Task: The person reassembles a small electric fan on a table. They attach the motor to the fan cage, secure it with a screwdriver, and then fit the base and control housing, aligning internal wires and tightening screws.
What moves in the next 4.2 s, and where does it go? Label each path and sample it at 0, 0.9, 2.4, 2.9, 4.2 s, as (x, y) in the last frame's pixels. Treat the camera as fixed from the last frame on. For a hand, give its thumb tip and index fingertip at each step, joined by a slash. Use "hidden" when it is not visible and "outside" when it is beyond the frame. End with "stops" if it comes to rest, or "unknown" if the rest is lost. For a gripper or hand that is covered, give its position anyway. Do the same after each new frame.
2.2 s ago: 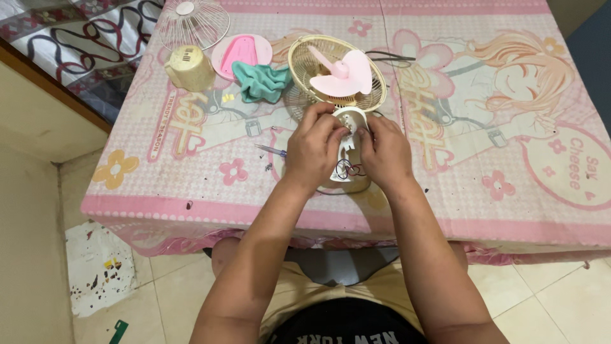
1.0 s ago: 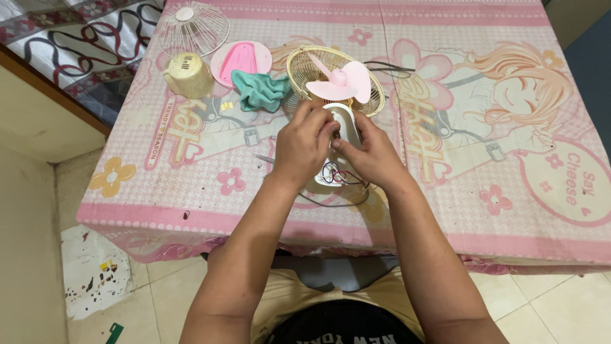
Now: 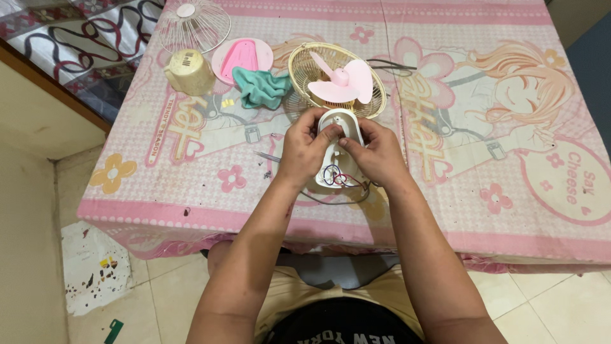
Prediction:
left hand: (338, 128)/(336, 118) (341, 128)/(337, 116) (335, 131)/(329, 131) (341, 130)/(331, 132) (319, 134)/(317, 120)

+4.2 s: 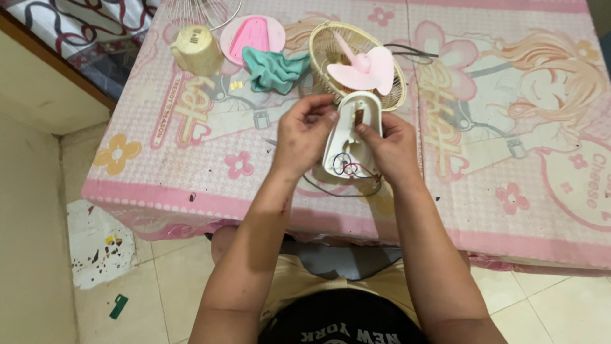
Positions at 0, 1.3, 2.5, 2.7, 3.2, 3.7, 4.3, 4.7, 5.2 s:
left hand: (335, 116)/(333, 101) (277, 168)/(276, 164) (286, 163)/(285, 157) (275, 170)/(274, 164) (281, 162)/(278, 156) (283, 159)/(283, 157) (345, 123)/(351, 115) (355, 123)/(356, 118) (354, 121)/(356, 116)

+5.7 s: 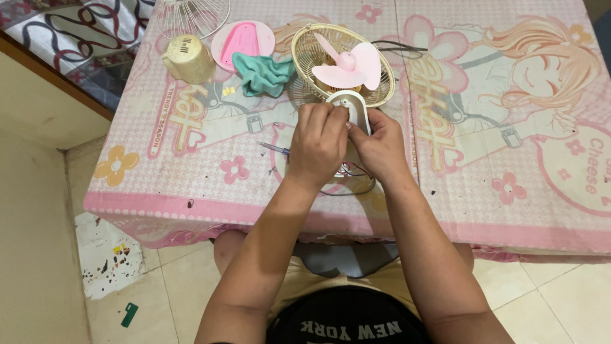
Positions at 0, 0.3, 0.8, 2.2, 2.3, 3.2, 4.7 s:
left hand: (344, 121)/(345, 107) (344, 120)/(344, 109) (343, 122)/(344, 113) (346, 121)/(345, 109) (345, 119)/(341, 110) (344, 118)/(338, 110) (293, 156)/(299, 150)

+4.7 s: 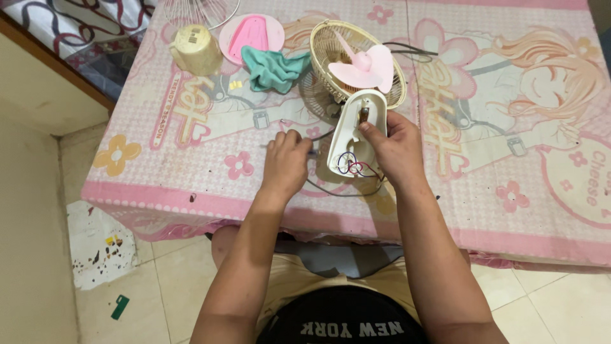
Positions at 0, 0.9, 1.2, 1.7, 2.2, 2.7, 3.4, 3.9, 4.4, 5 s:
blue-handled screwdriver: (292, 149) (346, 131) (348, 132) (360, 132) (365, 133) (360, 128) (357, 141) (352, 139) (348, 142) (354, 141)
small brown switch board: (364, 115) (362, 112) (363, 113) (361, 112) (359, 112) (356, 114) (352, 115) stops
left hand: (302, 152)/(309, 146) (339, 143)/(337, 126) (348, 143)/(339, 127) (351, 153)/(360, 133) (364, 138)/(368, 116) (357, 133)/(348, 123) (345, 154)/(343, 144) (336, 163)/(336, 150) (342, 167)/(345, 152) (352, 161)/(341, 155)

